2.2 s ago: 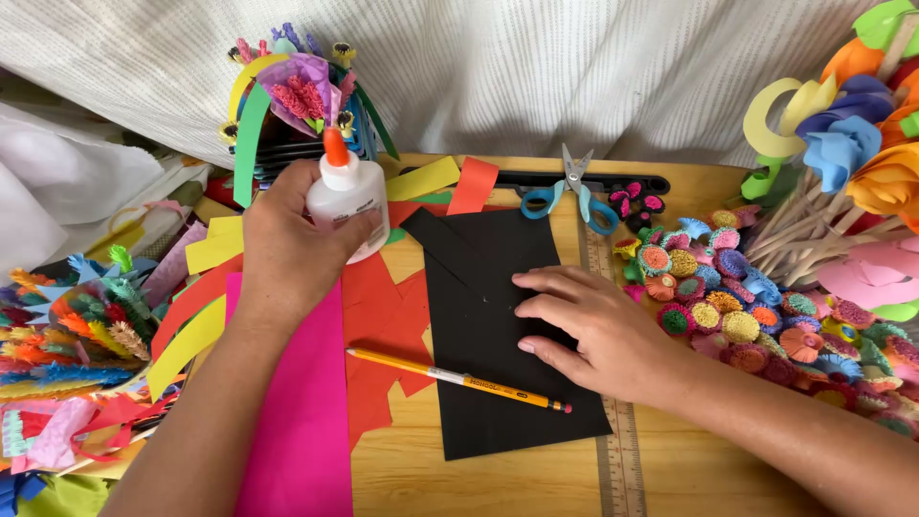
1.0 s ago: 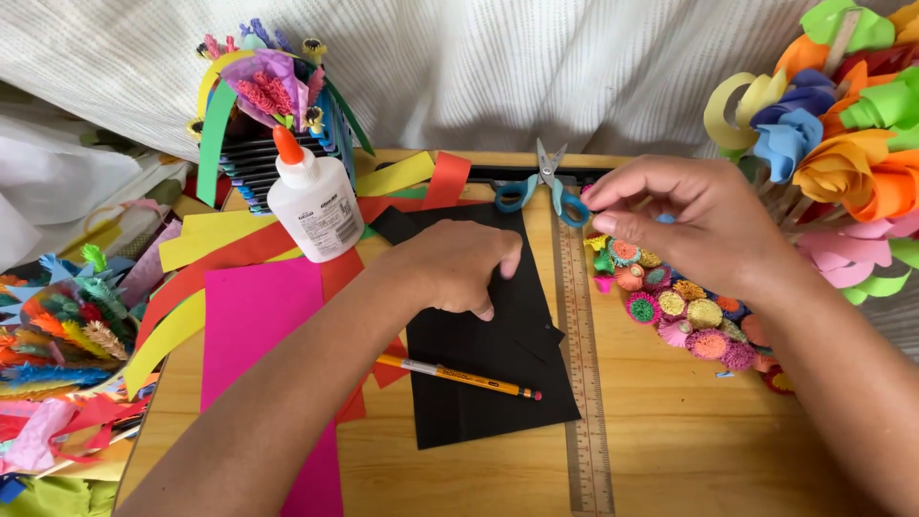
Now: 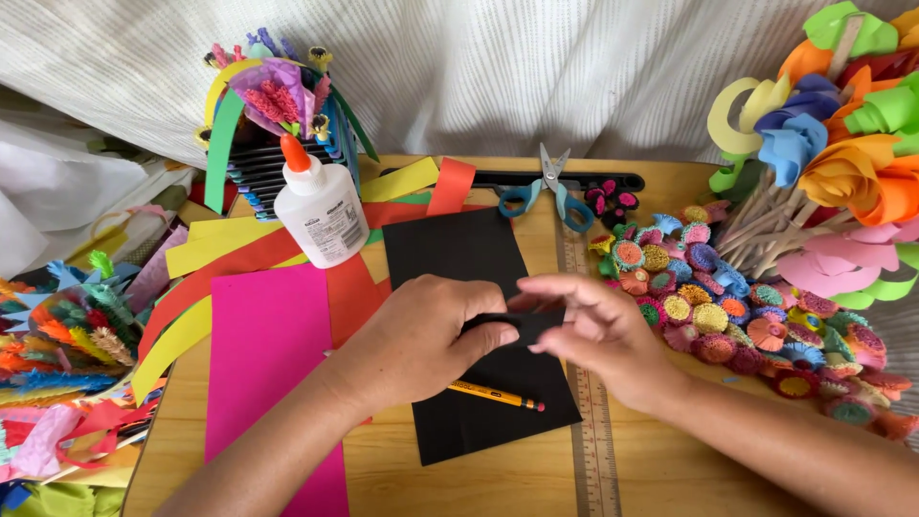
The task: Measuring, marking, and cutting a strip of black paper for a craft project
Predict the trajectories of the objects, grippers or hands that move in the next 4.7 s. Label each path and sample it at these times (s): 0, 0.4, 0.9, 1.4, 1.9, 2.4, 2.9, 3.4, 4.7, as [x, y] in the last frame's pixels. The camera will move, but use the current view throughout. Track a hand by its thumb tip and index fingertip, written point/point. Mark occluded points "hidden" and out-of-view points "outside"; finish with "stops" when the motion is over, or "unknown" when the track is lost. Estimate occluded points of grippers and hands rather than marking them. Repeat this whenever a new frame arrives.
black paper strip: [503, 325] [545, 279] [561, 307] [520, 315] [517, 317] [509, 312] [508, 306] [501, 305] [499, 317]
left hand: [502, 332]/[508, 331] [338, 246]/[346, 247] [458, 298]/[444, 304] [466, 302]/[451, 341] [450, 277]/[460, 271] [448, 269]/[448, 274] [440, 269]/[444, 277] [456, 288]/[473, 266] [440, 292]/[441, 308]
right hand: [543, 334]/[517, 289] [651, 279]/[640, 275] [679, 322]/[671, 316] [551, 359]/[545, 351] [552, 338]/[569, 356] [554, 332]/[529, 290] [557, 340]/[529, 298] [572, 347]/[525, 312] [587, 349]/[532, 329]

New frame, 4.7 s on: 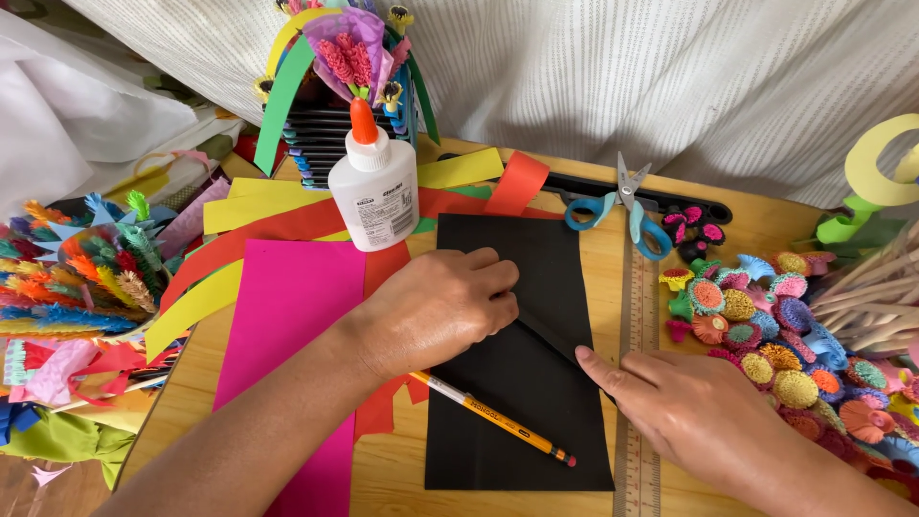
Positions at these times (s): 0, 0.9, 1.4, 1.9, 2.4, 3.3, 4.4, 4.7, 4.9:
black paper strip: [557, 340] [556, 343] [554, 332] [509, 306] [508, 307] [514, 309] stops
left hand: [489, 298]/[487, 315] [501, 300]/[483, 330] [498, 280]/[486, 294] [461, 285]/[497, 279] [494, 267]/[481, 246] [493, 289]/[489, 254] stops
right hand: [639, 388]/[582, 355] [638, 389]/[583, 355] [592, 369]/[577, 331] [562, 340]/[519, 307] [557, 341]/[523, 308] [573, 351]/[525, 317] [584, 353]/[532, 309] stops

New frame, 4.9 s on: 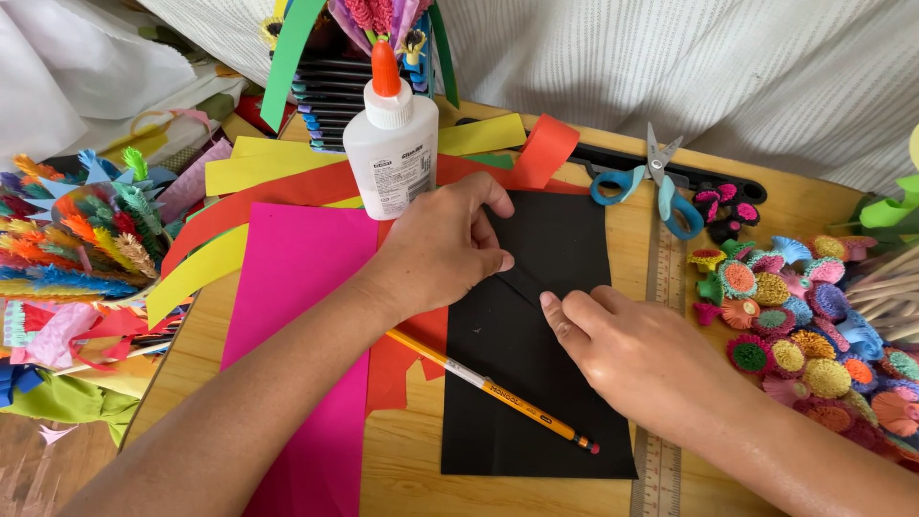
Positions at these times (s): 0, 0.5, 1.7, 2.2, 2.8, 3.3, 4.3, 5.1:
black paper strip: [530, 290] [529, 290] [529, 289] [530, 285] [534, 297] [538, 300] [539, 308] [555, 315]
left hand: [509, 265]/[505, 224] [510, 267]/[508, 226] [506, 268]/[498, 241] [498, 259]/[501, 248] [488, 273]/[483, 301] [489, 286]/[491, 299] [487, 296]/[488, 320] [512, 304]/[523, 296]
right hand: [595, 334]/[552, 292] [589, 332]/[551, 293] [595, 333]/[551, 293] [598, 332]/[551, 294] [581, 336]/[547, 297] [582, 340]/[554, 302] [604, 347]/[556, 307] [638, 358]/[578, 307]

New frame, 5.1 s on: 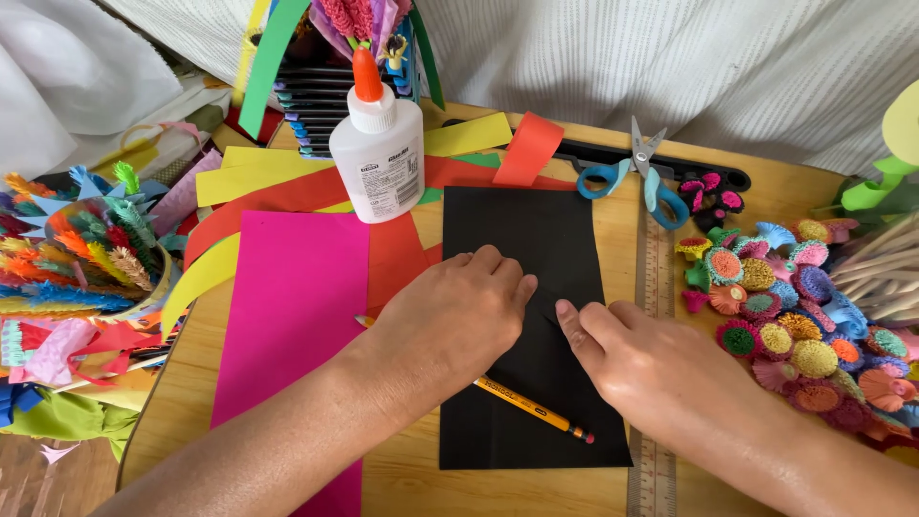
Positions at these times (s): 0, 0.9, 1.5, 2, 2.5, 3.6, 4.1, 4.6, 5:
black paper strip: [546, 307] [547, 305] [537, 297] [539, 286] [546, 297] [546, 298] [535, 283] [553, 291] [554, 294]
black paper sheet: [528, 327] [528, 327] [528, 327] [515, 302] [513, 301] [513, 301] [501, 286] stops
left hand: [503, 298]/[513, 290] [505, 298]/[515, 288] [474, 283]/[500, 247] [512, 285]/[533, 249] [493, 320]/[535, 274] [498, 319]/[533, 273] [501, 271]/[503, 262] [520, 310]/[539, 283] [518, 310]/[538, 286]
right hand: [629, 346]/[568, 299] [615, 346]/[565, 300] [625, 347]/[563, 299] [601, 330]/[549, 284] [655, 348]/[570, 294] [655, 347]/[573, 300] [613, 328]/[556, 286] [594, 319]/[572, 293] [588, 316]/[575, 302]

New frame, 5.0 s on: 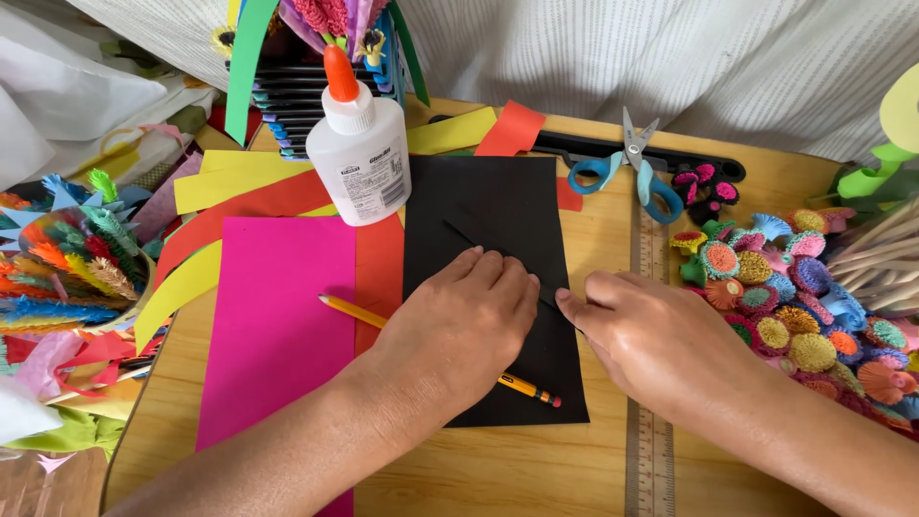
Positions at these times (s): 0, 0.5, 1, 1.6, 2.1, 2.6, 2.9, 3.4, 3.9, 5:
left hand: [507, 312]/[527, 287] [506, 309]/[529, 282] [518, 309]/[543, 267] [512, 312]/[548, 279] [509, 313]/[547, 279] [508, 311]/[546, 277] [509, 311]/[544, 278] [500, 278]/[522, 238] [508, 309]/[547, 277] [505, 310]/[545, 277]
right hand: [579, 316]/[566, 302] [584, 316]/[564, 302] [579, 319]/[551, 288] [602, 323]/[576, 300] [632, 342]/[587, 300] [624, 337]/[584, 303] [637, 345]/[589, 319] [589, 334]/[569, 293] [625, 345]/[587, 301] [633, 355]/[579, 313]

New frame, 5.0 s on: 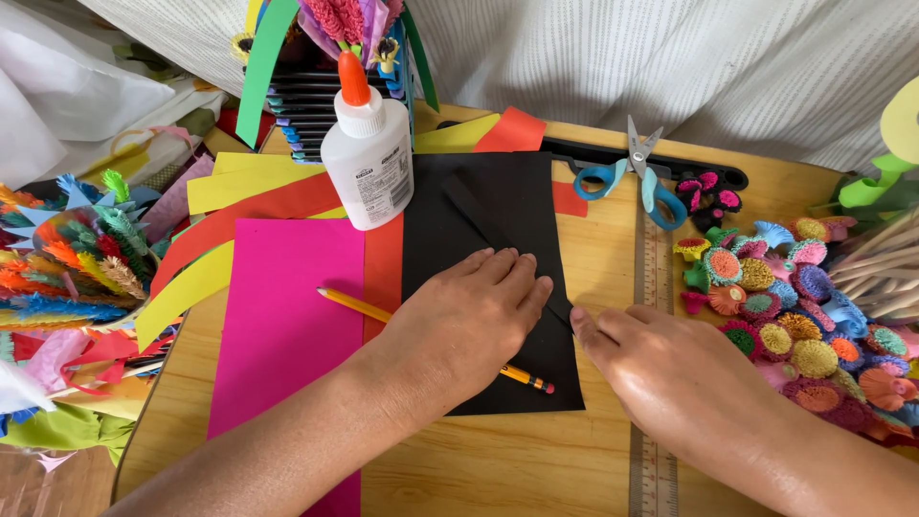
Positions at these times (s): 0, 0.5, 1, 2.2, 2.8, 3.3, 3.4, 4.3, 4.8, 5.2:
black paper strip: [554, 303] [556, 305] [554, 302] [545, 271] stops
left hand: [506, 314]/[547, 281] [504, 312]/[546, 280] [511, 313]/[547, 280] [497, 299]/[545, 272] [498, 301]/[546, 269] [502, 326]/[503, 323] [504, 356]/[536, 344] [506, 398]/[550, 363] [508, 392]/[542, 359] [509, 394]/[558, 355]
right hand: [633, 359]/[579, 317] [641, 361]/[581, 314] [632, 362]/[574, 318] [561, 317]/[544, 300] [554, 313]/[551, 302] [572, 312]/[554, 306] [572, 315]/[550, 305] [567, 326]/[549, 303] [560, 329]/[552, 301] [567, 323]/[553, 300]

